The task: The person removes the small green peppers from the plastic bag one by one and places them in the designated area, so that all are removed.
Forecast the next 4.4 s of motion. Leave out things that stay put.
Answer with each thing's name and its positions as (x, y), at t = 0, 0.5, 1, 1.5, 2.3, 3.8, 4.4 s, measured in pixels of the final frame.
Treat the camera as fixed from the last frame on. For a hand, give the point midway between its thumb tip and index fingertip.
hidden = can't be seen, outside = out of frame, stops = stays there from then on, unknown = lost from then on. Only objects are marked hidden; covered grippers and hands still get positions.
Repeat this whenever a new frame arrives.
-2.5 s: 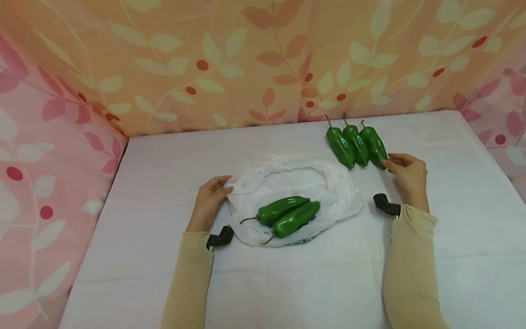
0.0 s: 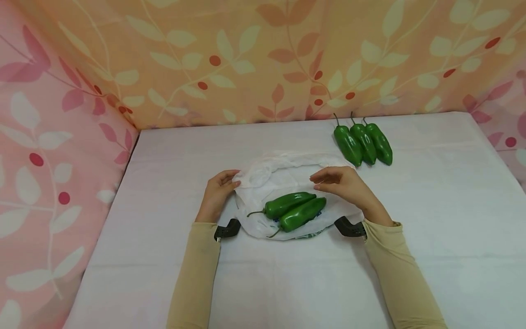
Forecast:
small green pepper: (287, 204) (285, 203) (285, 203) (285, 203) (286, 202) (295, 183) (309, 171)
right hand: (313, 183) (303, 192) (301, 194) (301, 195) (301, 196) (314, 180) (328, 170)

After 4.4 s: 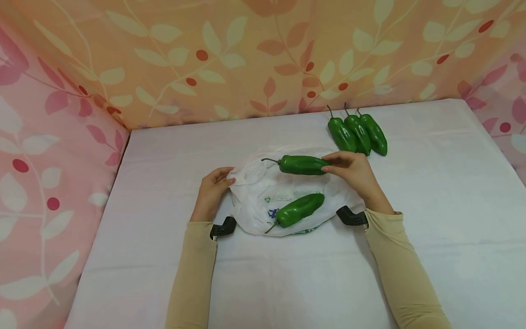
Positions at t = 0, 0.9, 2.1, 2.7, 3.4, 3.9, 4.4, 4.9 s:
small green pepper: (303, 165) (325, 147) (354, 136) (375, 133) (391, 129) (392, 127) (384, 130) (382, 132)
right hand: (322, 164) (345, 151) (373, 144) (392, 142) (405, 137) (406, 134) (395, 140) (392, 144)

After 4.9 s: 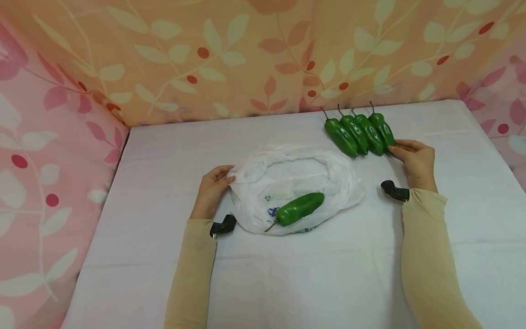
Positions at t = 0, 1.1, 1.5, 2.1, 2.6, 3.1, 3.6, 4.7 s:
small green pepper: (382, 132) (370, 134) stops
small green pepper: (371, 134) (357, 135) stops
small green pepper: (356, 134) (343, 135) stops
small green pepper: (341, 137) (329, 137) stops
right hand: (392, 144) (376, 147) (382, 145) (364, 146) (328, 170) (314, 190) (311, 196) (312, 200)

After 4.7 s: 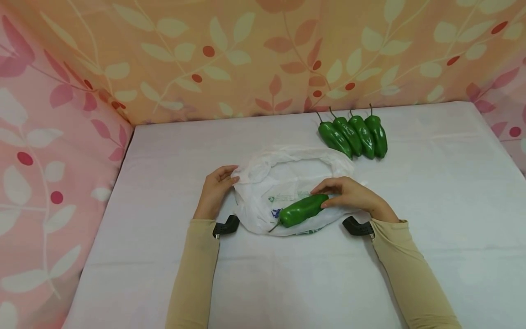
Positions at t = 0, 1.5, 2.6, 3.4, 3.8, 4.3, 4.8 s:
small green pepper: (302, 209) (302, 211) (301, 203) (310, 174) (319, 162) (335, 149) (357, 137)
right hand: (317, 202) (316, 205) (317, 201) (327, 179) (337, 170) (352, 161) (372, 153)

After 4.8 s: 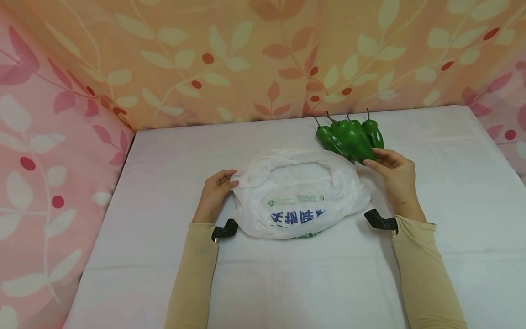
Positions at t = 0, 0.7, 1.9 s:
small green pepper: (353, 141) (380, 136) (392, 137)
right hand: (368, 156) (391, 151) (398, 147)

